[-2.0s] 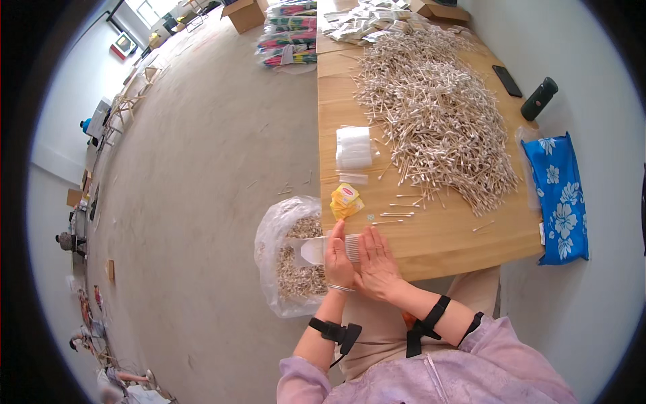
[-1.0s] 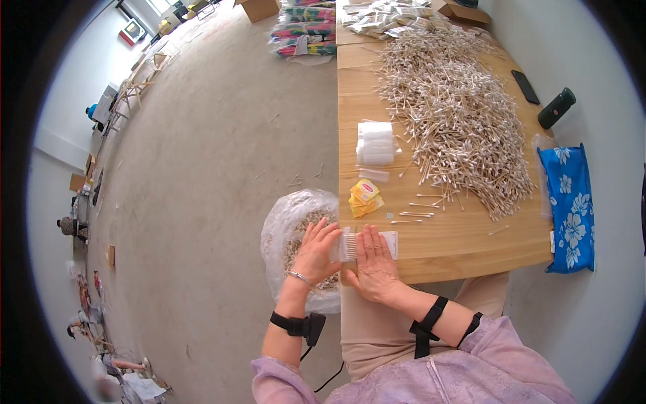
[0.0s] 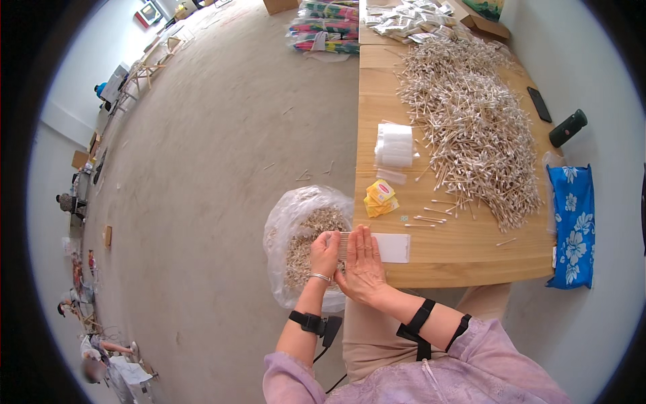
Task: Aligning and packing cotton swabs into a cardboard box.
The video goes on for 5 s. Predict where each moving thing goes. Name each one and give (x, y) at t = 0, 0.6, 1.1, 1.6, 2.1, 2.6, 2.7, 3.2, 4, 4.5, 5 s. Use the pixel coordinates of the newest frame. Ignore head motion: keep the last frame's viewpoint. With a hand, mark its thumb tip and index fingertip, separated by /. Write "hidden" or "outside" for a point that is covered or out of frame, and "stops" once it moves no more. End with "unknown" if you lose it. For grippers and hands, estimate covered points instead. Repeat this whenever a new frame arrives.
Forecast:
yellow paper label: (383, 190) (383, 190) (383, 190) (383, 189) (374, 235) (361, 243) (356, 244) (350, 244) stops
row of cotton swabs: hidden hidden hidden hidden hidden hidden hidden hidden (423, 214) (432, 243) (438, 245)
left hand: (337, 231)/(341, 234) (338, 229)/(340, 236) (339, 231)/(339, 236) (339, 231)/(340, 237) (339, 230)/(340, 236) (339, 229)/(339, 236) (339, 229)/(339, 237) (338, 229)/(339, 235) (329, 227)/(323, 226) (426, 249)/(428, 241) (432, 249)/(433, 246)
right hand: (335, 271)/(355, 232) (349, 282)/(371, 243) (353, 266)/(371, 231) (382, 195)/(389, 186) (378, 227)/(382, 234) (364, 239)/(369, 246) (359, 241)/(363, 247) (356, 241)/(361, 246) (412, 221)/(422, 209) (439, 247)/(441, 241) (464, 223)/(469, 213)

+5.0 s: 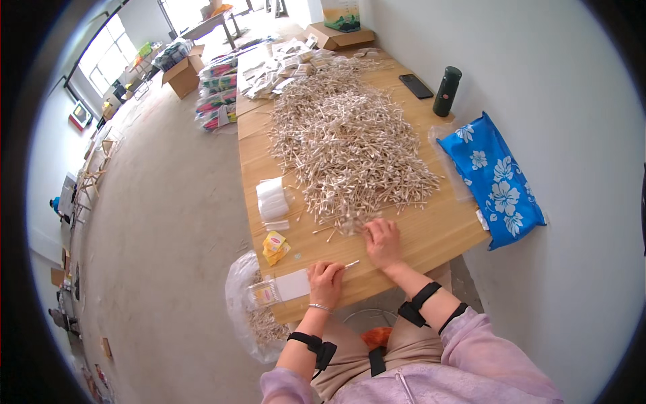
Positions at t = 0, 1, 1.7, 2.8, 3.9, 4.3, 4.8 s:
left hand: (342, 271)/(341, 268) (343, 271)/(342, 268) (343, 272)/(340, 266) (340, 268)/(340, 266) (342, 270)/(330, 251) stops
right hand: (366, 236)/(365, 225) (364, 224)/(359, 216) (353, 258)/(350, 255) (365, 238)/(363, 235) (372, 245)/(368, 235) (351, 254)/(345, 249) (349, 246)/(345, 245)

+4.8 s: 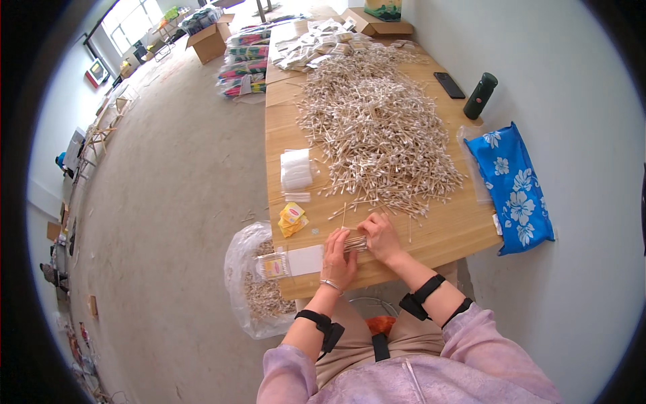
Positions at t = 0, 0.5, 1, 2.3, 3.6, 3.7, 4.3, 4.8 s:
left hand: (353, 251)/(348, 233) (348, 248)/(343, 230) (340, 248)/(339, 231) (329, 242)/(329, 230) stops
right hand: (367, 229)/(362, 227) (353, 227)/(343, 221) (377, 240)/(374, 229) (354, 269)/(354, 237) (357, 253)/(364, 222) (355, 259)/(358, 228) (365, 253)/(364, 224) (377, 252)/(382, 222)

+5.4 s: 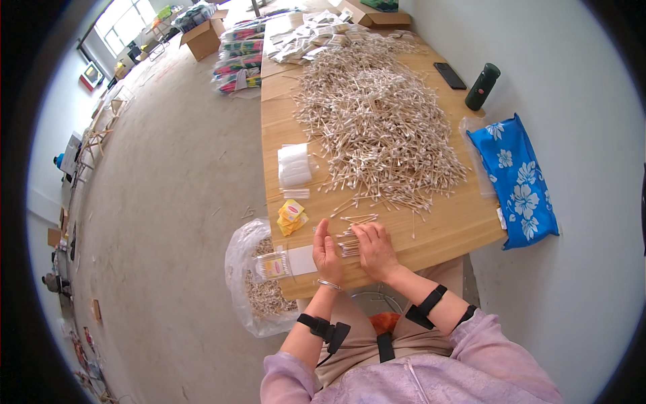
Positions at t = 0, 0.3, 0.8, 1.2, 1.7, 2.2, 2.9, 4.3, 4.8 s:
right hand: (365, 245)/(359, 224) (369, 238)/(363, 220) (371, 239)/(363, 228) (364, 235)/(360, 214) (348, 272)/(350, 235) (357, 257)/(362, 217) (372, 239)/(377, 210) (357, 235)/(354, 222) (368, 234)/(367, 215)

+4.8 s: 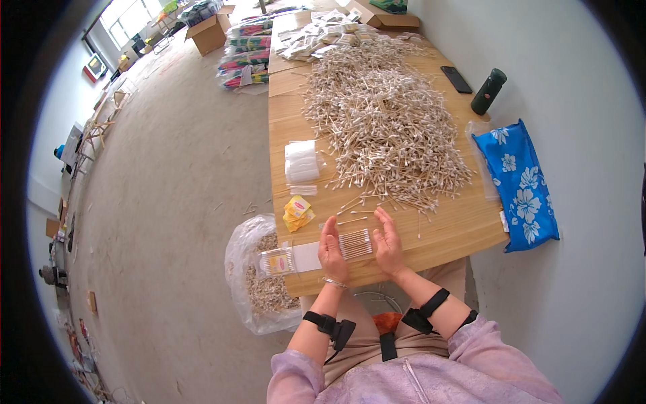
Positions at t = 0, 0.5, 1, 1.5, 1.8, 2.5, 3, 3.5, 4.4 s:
left hand: (326, 234)/(329, 218) (326, 233)/(330, 218) (324, 232)/(330, 217) (324, 234)/(331, 219) (327, 234)/(332, 219) (362, 278)/(354, 254) (365, 275)/(352, 249) (366, 271)/(352, 245) (355, 263)/(348, 237)
right hand: (375, 232)/(375, 213) (354, 259)/(359, 225) (368, 241)/(374, 212) (361, 249)/(368, 220) (349, 271)/(359, 231) (357, 268)/(358, 229) unknown

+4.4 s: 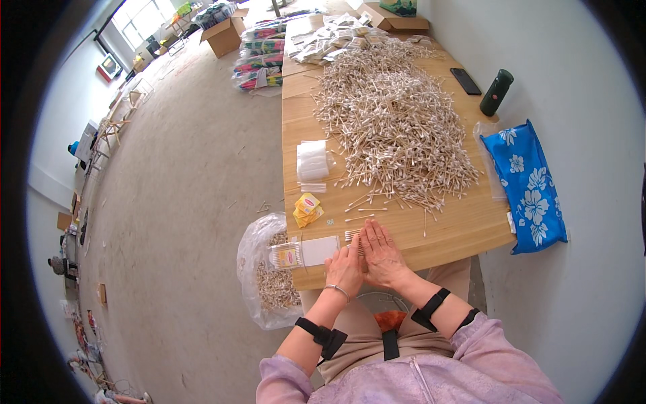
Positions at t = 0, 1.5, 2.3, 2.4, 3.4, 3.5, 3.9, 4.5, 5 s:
small clear plastic bag: (287, 256) (287, 256) (287, 256) (287, 256) (293, 257) (295, 257) (298, 257) (300, 256) (289, 257)
row of cotton swabs: (356, 241) (356, 244) (327, 251) (327, 251) (320, 253) (319, 253) (311, 253) (311, 252) (299, 254)
left hand: (360, 260)/(355, 235) (346, 242)/(339, 227) (318, 240)/(313, 226) (318, 240)/(313, 226) (272, 248)/(265, 242) (276, 246)/(275, 245) (280, 245)/(288, 254) (281, 245)/(287, 252) (267, 245)/(284, 236)
right hand: (361, 266)/(364, 229) (354, 274)/(364, 232) (324, 269)/(334, 237) (324, 269)/(334, 236) unknown

